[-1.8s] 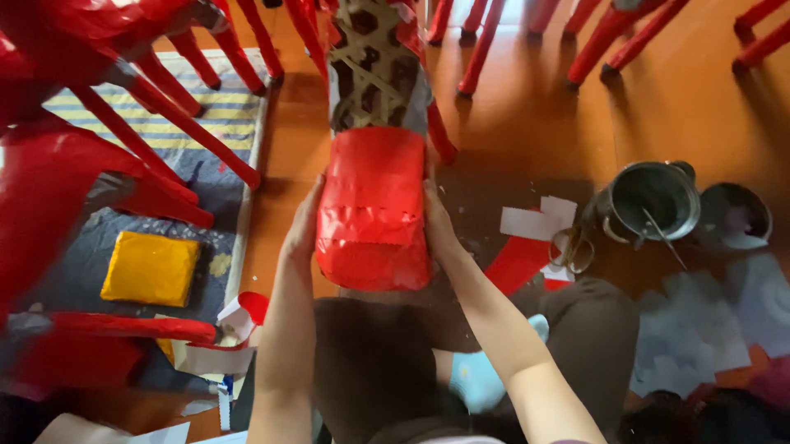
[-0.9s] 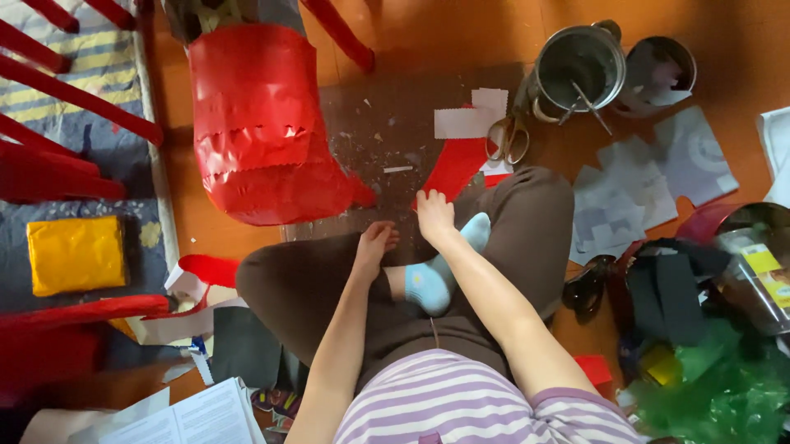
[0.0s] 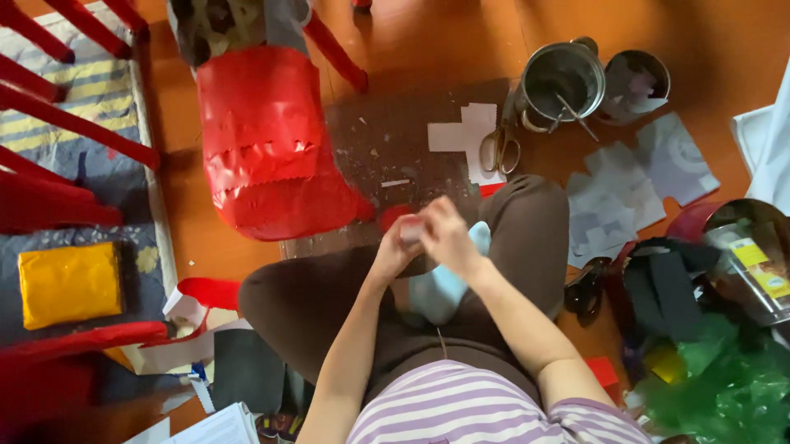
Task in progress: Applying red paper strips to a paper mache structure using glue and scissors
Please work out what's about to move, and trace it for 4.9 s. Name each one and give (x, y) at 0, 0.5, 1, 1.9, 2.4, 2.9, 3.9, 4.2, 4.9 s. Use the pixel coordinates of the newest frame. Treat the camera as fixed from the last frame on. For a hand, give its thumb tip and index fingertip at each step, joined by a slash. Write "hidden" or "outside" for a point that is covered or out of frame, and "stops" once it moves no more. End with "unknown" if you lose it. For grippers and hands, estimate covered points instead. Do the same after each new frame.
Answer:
stack of red paper strips with white backs: (405, 226) (413, 210) (409, 199) (410, 183) stops
red paper strip with white back: hidden hidden hidden (403, 221) (401, 230) (398, 228) (380, 223) stops
thin glue spreading stick: (558, 118) (548, 112) (539, 107) (566, 128) (566, 123) (557, 120) (526, 122) (538, 104) (516, 129)
left hand: (431, 245)/(419, 216) (402, 237)/(403, 231) (391, 229)/(388, 220) (392, 248)/(392, 236) (392, 251)/(391, 240) (396, 254)/(388, 234) (381, 245)/(378, 235) (382, 242)/(376, 234) (382, 236)/(374, 227)
right hand: (427, 224)/(420, 219) (528, 124)/(534, 110) (556, 136)/(551, 139) (558, 142)/(552, 139) (542, 142)/(547, 139) (533, 143)/(536, 138) (524, 144)/(523, 131) (535, 137)/(534, 126) (513, 149)/(514, 136)

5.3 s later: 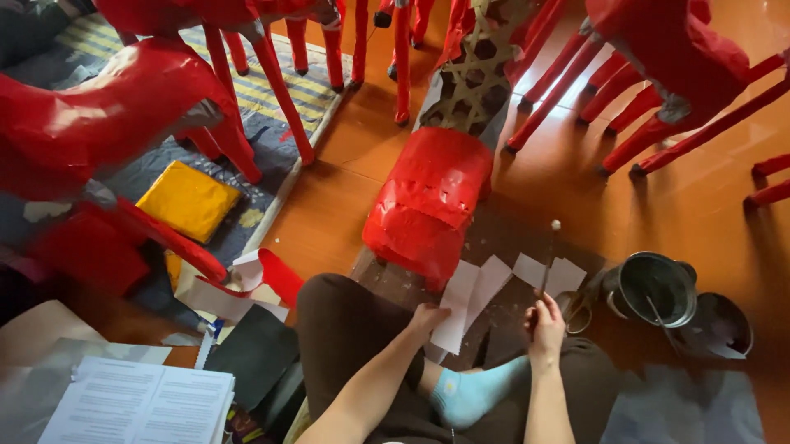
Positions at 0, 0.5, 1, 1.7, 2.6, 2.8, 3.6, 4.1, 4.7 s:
red paper strip with white back: (456, 306) (489, 282) (462, 299) (458, 294) stops
thin glue spreading stick: (547, 269) (554, 273) (522, 278) (483, 291) (454, 351) (487, 355) (487, 286) (486, 280) (616, 288)
left hand: (450, 310)/(449, 312) (476, 288)/(479, 268) (458, 316)/(454, 297) (456, 309)/(450, 299) (445, 311)/(436, 314) (445, 313)/(441, 318) (447, 318)/(446, 317) (430, 334)/(442, 325) (449, 329)/(451, 322)
right hand: (537, 303)/(535, 292) (545, 303)/(542, 292) (525, 318)/(523, 308) (500, 323)/(491, 310) (475, 395)/(470, 382) (501, 388)/(496, 373) (496, 322)/(489, 313) (497, 305)/(492, 298) (623, 305)/(620, 293)

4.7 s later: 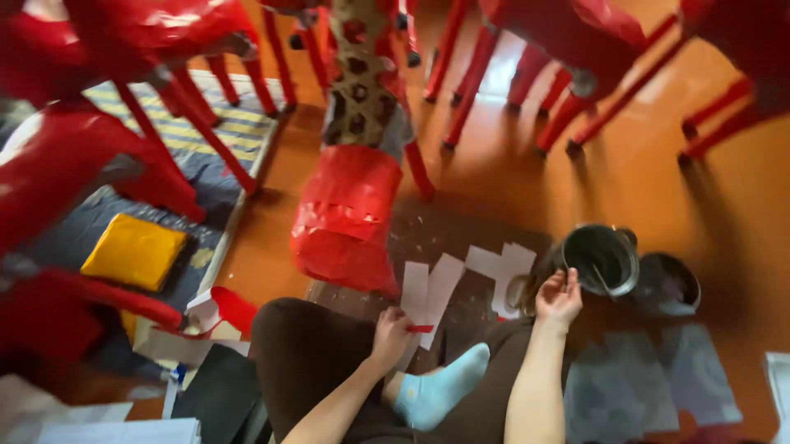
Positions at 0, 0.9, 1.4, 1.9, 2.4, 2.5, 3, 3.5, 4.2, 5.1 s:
red paper strip with white back: (415, 298) (386, 240) (359, 154) (359, 160) (352, 153) stops
thin glue spreading stick: (565, 264) (587, 271) (587, 271) (587, 271) (587, 271) (587, 271) (587, 271) (585, 272) (546, 256) (430, 256)
left hand: (413, 333)/(414, 326) (319, 227)/(320, 225) (310, 133)/(316, 152) (326, 143)/(331, 153) (304, 146)/(316, 135) (304, 144)/(318, 139) (299, 137)/(323, 156) (351, 332)/(354, 335) (414, 318)/(399, 308) (423, 316)/(402, 306)
right hand: (576, 279)/(572, 267) (431, 217)/(430, 213) (400, 145)/(404, 150) (387, 154)/(388, 169) (392, 155)/(408, 145) (382, 159)/(396, 151) (382, 185)/(394, 170) (571, 287)/(573, 287) (536, 275)/(527, 273) (448, 301)/(442, 279)

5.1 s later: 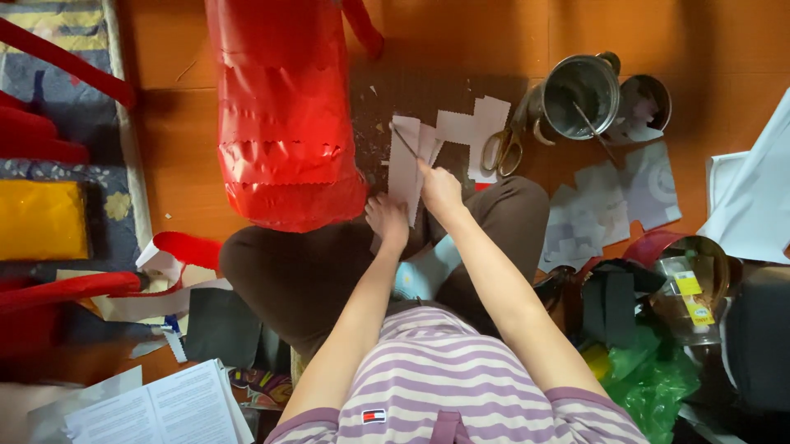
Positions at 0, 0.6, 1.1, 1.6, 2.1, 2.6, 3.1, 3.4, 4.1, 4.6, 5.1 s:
red paper strip with white back: (402, 166) (404, 173) (396, 163) (395, 165) (421, 205) (389, 206) (272, 18) (273, 14) (271, 16) (250, 8) outside
thin glue spreading stick: (406, 144) (431, 145) (427, 214) (485, 178) (555, 136) stops
left hand: (406, 203)/(381, 198) (394, 205)/(382, 203) (404, 192)/(405, 188) (391, 170)/(402, 170) (412, 193)/(419, 194) (370, 221)/(372, 207) outside/(171, 0) outside (178, 4)/outside (151, 12)/outside (157, 90)/(191, 83)
right hand: (431, 183)/(421, 160) (443, 191)/(440, 164) (451, 255)/(439, 234) (509, 236)/(498, 219) (441, 183)/(442, 172) (407, 216)/(404, 208) outside outside outside (303, 25)/outside (388, 71)/(387, 54)

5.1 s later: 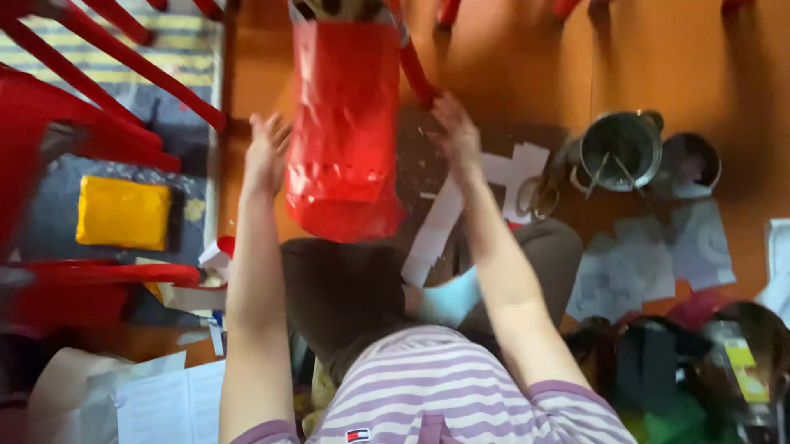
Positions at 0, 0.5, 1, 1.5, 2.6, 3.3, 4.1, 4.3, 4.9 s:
red paper strip with white back: hidden hidden hidden (457, 209) (472, 214) (477, 214) (456, 210) stops
thin glue spreading stick: (596, 175) (635, 168) (616, 154) (544, 158) (482, 210) (506, 196) (477, 192) (479, 221) (475, 266)
left hand: (259, 116)/(283, 113) (438, 253)/(434, 245) (450, 235)/(437, 228) (442, 237)/(430, 228) (462, 252)/(431, 216) (469, 219)/(426, 201) (440, 266)/(443, 246) (436, 264)/(443, 246) (429, 257)/(444, 241)
right hand: (450, 112)/(450, 98) (615, 191)/(635, 177) (592, 186)/(595, 180) (545, 200)/(542, 192) (507, 232)/(498, 227) (521, 227)/(512, 223) (498, 226)/(488, 210) (503, 254)/(494, 239) (502, 295)/(488, 287)

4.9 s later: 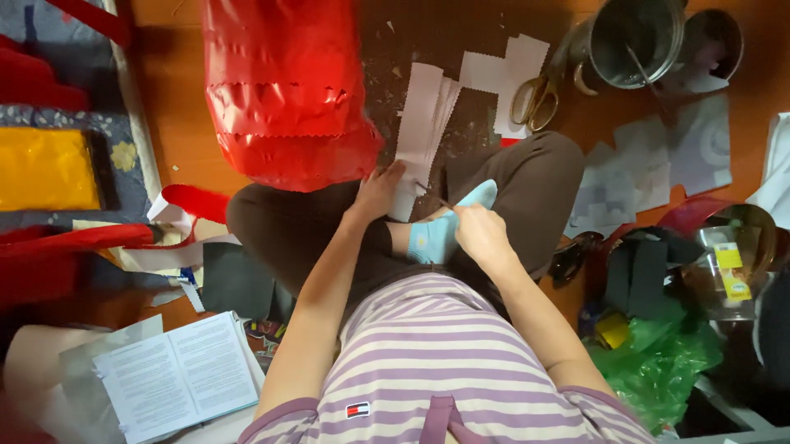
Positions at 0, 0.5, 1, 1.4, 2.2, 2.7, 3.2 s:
red paper strip with white back: (417, 130) (416, 125) (415, 128) (414, 119) (363, 97) outside outside
thin glue spreading stick: (433, 196) (444, 96) (446, 108) (586, 64) (622, 51) stops
left hand: (389, 186)/(404, 166) (396, 198)/(402, 169) (397, 203)/(402, 170) (410, 166)/(401, 151) (272, 115)/(263, 110) outside outside
right hand: (465, 222)/(451, 215) (459, 148)/(451, 125) (469, 145)/(458, 128) (578, 87)/(572, 83) (476, 32)/(446, 43) outside outside

